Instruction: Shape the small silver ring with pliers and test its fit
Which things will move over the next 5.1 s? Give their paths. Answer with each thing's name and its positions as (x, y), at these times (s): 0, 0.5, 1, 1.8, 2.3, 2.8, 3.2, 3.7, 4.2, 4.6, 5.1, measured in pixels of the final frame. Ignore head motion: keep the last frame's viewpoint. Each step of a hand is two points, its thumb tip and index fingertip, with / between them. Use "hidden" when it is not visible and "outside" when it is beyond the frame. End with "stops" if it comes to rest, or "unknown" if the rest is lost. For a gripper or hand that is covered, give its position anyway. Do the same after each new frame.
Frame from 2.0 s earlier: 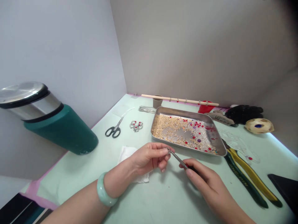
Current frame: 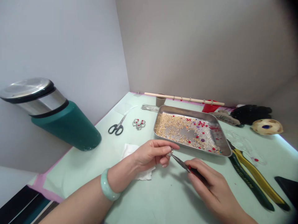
small silver ring: (170, 153) (171, 158) (172, 148) (171, 147) (172, 149) (171, 147) stops
small black-handled needle-nose pliers: (188, 168) (187, 174) (188, 165) (187, 168) (189, 169) (190, 169) (190, 169) (190, 169) (190, 168) (194, 164) (191, 162)
left hand: (172, 149)/(178, 149) (172, 155)/(180, 156) (171, 147)/(174, 145) (174, 150)/(171, 146) (175, 150)/(173, 148) (176, 150)/(175, 148) (175, 148)/(175, 145) (173, 148)/(175, 147) stops
right hand: (189, 174)/(183, 168) (189, 177)/(181, 180) (189, 166)/(181, 167) (191, 165)/(179, 174) (192, 166)/(181, 177) (192, 163)/(183, 175) (192, 165)/(181, 176) (191, 164)/(180, 175) (191, 163)/(182, 176) (197, 159)/(186, 169) (191, 168)/(187, 161)

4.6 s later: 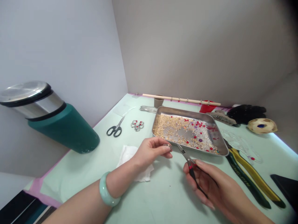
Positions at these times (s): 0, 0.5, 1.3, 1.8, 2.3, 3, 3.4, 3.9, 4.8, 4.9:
right hand: (195, 159)/(183, 169) (189, 168)/(185, 161) (187, 168)/(186, 163) (187, 169)/(186, 162) (185, 169)/(185, 163) (186, 168)/(185, 160) (188, 169)/(187, 162) (188, 166)/(186, 161) (191, 161)/(179, 169) (191, 162)/(180, 171)

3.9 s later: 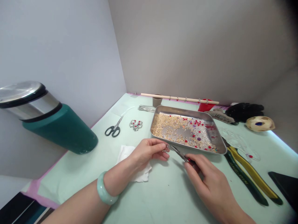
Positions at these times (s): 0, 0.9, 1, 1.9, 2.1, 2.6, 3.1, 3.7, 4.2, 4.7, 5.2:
small silver ring: (166, 147) (169, 147) (169, 148) (169, 149) (168, 149) (167, 147) (180, 160) (178, 165) stops
small black-handled needle-nose pliers: (187, 160) (184, 164) (183, 165) (184, 166) (184, 166) (180, 166) (182, 175) stops
left hand: (168, 146)/(168, 147) (170, 149)/(167, 148) (172, 150)/(168, 149) (172, 149)/(169, 151) (172, 150)/(169, 152) (167, 143)/(168, 148) (179, 161)/(178, 166) (179, 154)/(178, 170) (179, 158)/(178, 169) (179, 163)/(179, 170) (179, 161)/(180, 170)
right hand: (186, 165)/(185, 160) (189, 160)/(177, 169) (189, 161)/(178, 170) (187, 160)/(179, 171) (186, 161)/(179, 174) (181, 172)/(180, 167) (183, 165)/(182, 172) (180, 166)/(184, 174) (180, 164)/(183, 172) (179, 171)/(178, 161) (179, 170)/(180, 162)

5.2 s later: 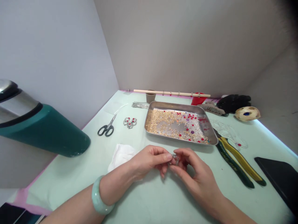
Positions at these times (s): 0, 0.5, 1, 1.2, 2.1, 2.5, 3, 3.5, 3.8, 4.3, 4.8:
small silver ring: (174, 159) (173, 160) (174, 160) (172, 155) (174, 155) (176, 158) (175, 163) (175, 163) (172, 162) (173, 164) (174, 166)
left hand: (173, 155)/(174, 164) (173, 155)/(173, 163) (172, 155)/(175, 163) (171, 152)/(173, 159) (162, 140)/(173, 139) (159, 138)/(176, 138) (166, 157)/(188, 147) (160, 151)/(188, 145) (152, 135)/(180, 137) (147, 139)/(183, 139) (142, 137)/(182, 139)
right hand: (174, 164)/(174, 156) (178, 161)/(176, 162) (177, 155)/(177, 164) (178, 156)/(176, 154) (176, 159)/(176, 152) (175, 163)/(177, 151) (172, 167)/(178, 167) (172, 168)/(176, 168) (175, 167)/(174, 159) (173, 169)/(171, 157) (175, 172)/(170, 161)

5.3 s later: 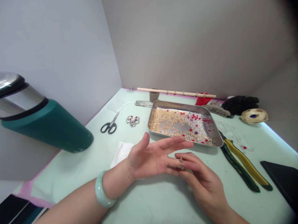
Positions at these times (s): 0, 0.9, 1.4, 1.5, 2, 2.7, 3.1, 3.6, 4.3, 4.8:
small silver ring: (182, 164) (175, 164) (172, 164) (172, 166) (167, 153) (178, 167) (178, 168) (178, 166) (187, 163) (184, 158)
left hand: (150, 130)/(187, 138) (155, 132)/(192, 144) (157, 137)/(196, 148) (158, 137)/(198, 149) (194, 199)/(185, 179) (195, 222)/(180, 195) outside/(179, 195) (197, 223)/(181, 195) (198, 218)/(184, 190) (194, 196)/(191, 190)
right hand: (183, 168)/(178, 158) (173, 168)/(173, 163) (172, 169)/(172, 167) (171, 169)/(172, 174) (200, 159)/(182, 150) (178, 170)/(173, 163) (178, 172)/(175, 164) (179, 170)/(174, 160) (185, 165)/(182, 158) (191, 160)/(181, 155)

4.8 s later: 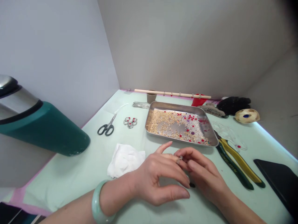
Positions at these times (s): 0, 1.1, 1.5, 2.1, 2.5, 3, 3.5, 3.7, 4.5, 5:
small silver ring: (181, 158) (177, 157) (173, 155) (166, 141) (165, 142) (168, 143) (168, 141) (168, 141) (167, 145) (168, 147)
small black-handled needle-nose pliers: (191, 184) (191, 184) (191, 184) (177, 162) (185, 153) (183, 157) (181, 160) stops
left hand: (191, 196)/(188, 191) (175, 160)/(178, 156) (174, 154)/(171, 154) (167, 143)/(168, 144) (169, 145)/(169, 145) (169, 144)/(171, 145) (168, 144)/(167, 143) (169, 146)/(168, 143) (169, 148)/(173, 141) (170, 150)/(174, 142)
right hand: (188, 160)/(178, 156) (181, 161)/(175, 146) (179, 160)/(177, 157) (179, 166)/(175, 163) (190, 152)/(183, 155) (194, 157)/(177, 155) (182, 161)/(174, 166) (182, 161)/(175, 165) (181, 162)/(179, 169) (182, 163)/(180, 170)

